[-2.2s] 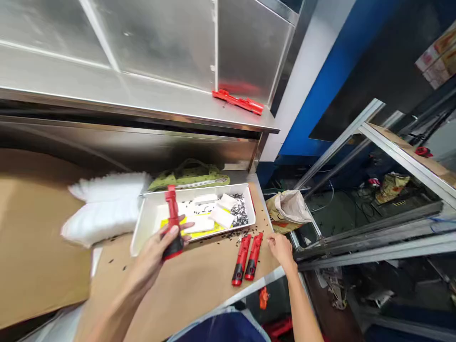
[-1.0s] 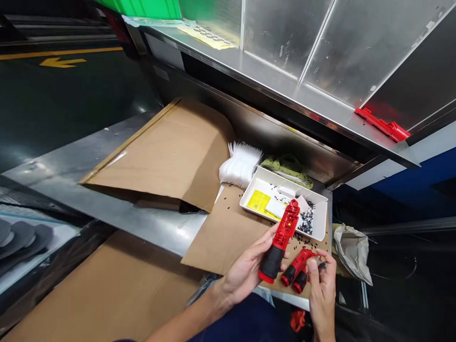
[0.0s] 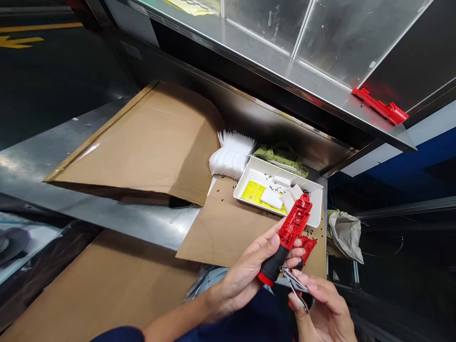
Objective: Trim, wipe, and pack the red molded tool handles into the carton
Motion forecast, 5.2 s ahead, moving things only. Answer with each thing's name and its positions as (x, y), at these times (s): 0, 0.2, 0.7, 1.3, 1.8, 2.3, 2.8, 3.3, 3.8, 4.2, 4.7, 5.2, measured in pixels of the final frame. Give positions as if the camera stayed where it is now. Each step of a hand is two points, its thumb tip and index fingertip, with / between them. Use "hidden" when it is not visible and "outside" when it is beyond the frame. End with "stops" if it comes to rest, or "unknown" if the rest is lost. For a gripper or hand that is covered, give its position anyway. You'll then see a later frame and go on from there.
red handle with black grip: (286, 239) (286, 241) (289, 246) (290, 246) (292, 248) (293, 248) (294, 248) (294, 246) (295, 248) (297, 251) (296, 251) (300, 254)
metal nail clipper: (296, 287) (294, 286) (294, 292) (316, 300) (299, 294) (317, 302) (301, 292) (315, 299) (301, 293) (305, 294) (305, 296) (310, 299)
left hand: (284, 234)/(292, 219) (284, 237)/(293, 222) (286, 242)/(295, 224) (287, 240)/(298, 229) (293, 243)/(301, 229) (289, 239)/(302, 233) (290, 239)/(302, 232) (291, 239)/(303, 231) (292, 241)/(302, 230) (295, 243)/(306, 233) (291, 240)/(308, 236) (297, 243)/(311, 238)
right hand: (295, 295)/(306, 292) (291, 296)/(302, 293) (296, 300)/(307, 298) (305, 311)/(320, 315) (300, 299)/(308, 305) (309, 304)/(321, 312) (301, 295)/(310, 299) (310, 299)/(322, 306) (299, 298)/(309, 301) (306, 300)/(313, 308) (305, 300)/(318, 307) (309, 307)/(320, 313)

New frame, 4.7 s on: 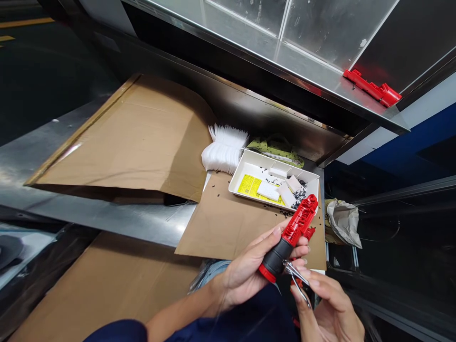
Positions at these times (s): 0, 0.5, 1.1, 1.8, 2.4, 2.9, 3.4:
red handle with black grip: (289, 237) (294, 240) (291, 236) (294, 240) (293, 238) (292, 238) (255, 225)
metal nail clipper: (298, 279) (304, 282) (300, 276) (305, 280) (299, 278) (317, 285) (280, 234)
left hand: (284, 227)/(301, 222) (290, 230)/(304, 224) (288, 227)/(303, 225) (290, 230)/(303, 222) (289, 230)/(302, 222) (287, 229)/(301, 223) (253, 227)/(260, 208)
right hand: (299, 283)/(310, 288) (303, 289)/(313, 294) (299, 284)/(309, 287) (304, 286)/(314, 289) (301, 282)/(308, 287) (310, 291)/(323, 295) (279, 234)/(280, 225)

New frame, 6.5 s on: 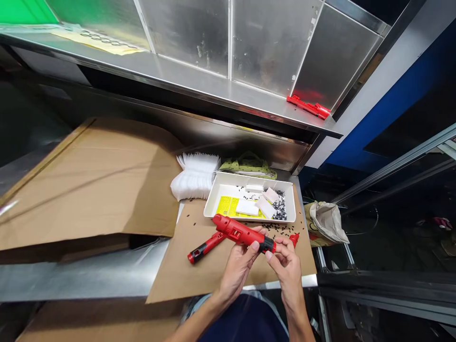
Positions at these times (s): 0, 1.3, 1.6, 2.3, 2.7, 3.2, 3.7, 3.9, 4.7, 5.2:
red handle with black grip: (244, 234) (253, 247) (250, 238) (244, 227) (247, 230) (250, 232) (244, 243) (246, 228) (221, 220) (251, 235)
left hand: (258, 241)/(258, 224) (272, 250)/(267, 233) (267, 243)/(263, 228) (254, 230)/(258, 219) (260, 235)/(263, 224) (264, 238)/(265, 227) (265, 244)/(264, 234) (254, 228)/(258, 219) (226, 219)/(232, 217) (246, 228)/(258, 224)

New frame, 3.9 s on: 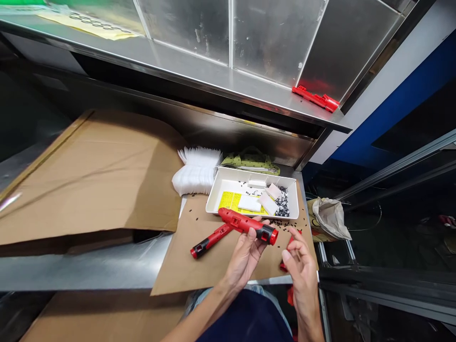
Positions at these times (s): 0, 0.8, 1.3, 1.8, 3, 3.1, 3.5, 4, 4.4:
red handle with black grip: (248, 226) (222, 218) (249, 234) (256, 245) (261, 247) (260, 244) (260, 244) (263, 246) (265, 247)
metal nail clipper: hidden hidden (291, 239) (275, 285) (289, 293) (290, 294) (274, 283) (284, 290) (274, 286)
left hand: (257, 227)/(261, 217) (227, 217)/(234, 214) (249, 227)/(261, 223) (256, 232)/(271, 224) (263, 232)/(277, 228) (263, 231)/(277, 229) (263, 229)/(279, 225) (264, 233)/(279, 228) (268, 233)/(282, 226)
right hand: (283, 250)/(282, 253) (250, 241)/(250, 237) (287, 245)/(295, 234) (273, 294)/(285, 294) unknown

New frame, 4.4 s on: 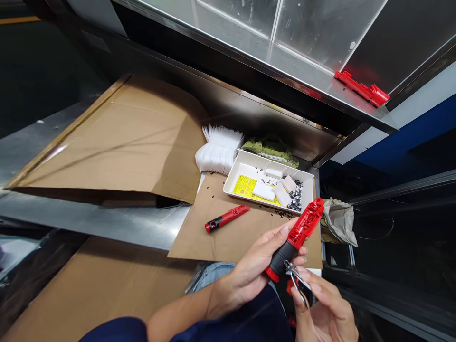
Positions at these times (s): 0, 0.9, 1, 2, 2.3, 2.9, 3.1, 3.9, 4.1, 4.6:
red handle with black grip: (295, 239) (297, 241) (297, 241) (298, 242) (256, 218) (221, 198) (216, 208) (216, 214) stops
red handle with black grip: (300, 244) (300, 244) (300, 244) (300, 244) (300, 244) (300, 244) (298, 243) (306, 246) (298, 246) (278, 244)
metal nail clipper: (299, 280) (298, 285) (298, 285) (303, 286) (320, 282) (272, 239) (269, 231) stops
right hand: (296, 289)/(309, 291) (297, 288)/(310, 292) (298, 287)/(310, 290) (301, 289)/(312, 296) (313, 292)/(332, 292) (271, 242)/(271, 231) (291, 238)/(293, 233) (300, 258)/(296, 270) (295, 269)/(297, 262) (296, 260)/(289, 262)

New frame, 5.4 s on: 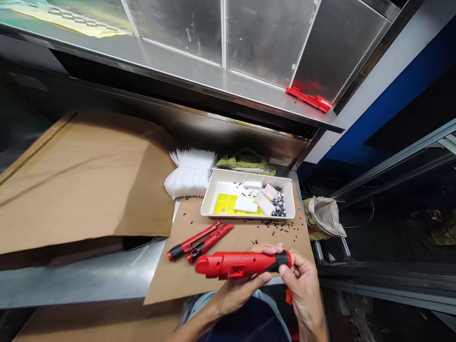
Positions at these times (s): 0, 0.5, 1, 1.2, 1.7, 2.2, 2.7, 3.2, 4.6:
red handle with black grip: (242, 264) (246, 252) (239, 238) (236, 240) (238, 248) (238, 252) (241, 234) (228, 220) (252, 237)
metal nail clipper: (254, 243) (254, 243) (254, 243) (254, 243) (254, 243) (254, 243) (254, 243) (254, 243) (273, 254)
left hand: (269, 275)/(279, 251) (266, 264)/(272, 240) (249, 245)/(255, 218) (249, 249)/(257, 222) (257, 263)/(265, 233) (262, 264)/(269, 235) (250, 239)/(258, 219) (237, 231)/(247, 215) (247, 231)/(263, 218)
right hand: (278, 265)/(279, 275) (281, 265)/(279, 265) (293, 251)/(292, 258) (281, 256)/(279, 252) (269, 255)/(266, 252) (268, 253)/(267, 254) (292, 253)/(290, 268) (272, 244)/(271, 240) (273, 246)/(270, 246)

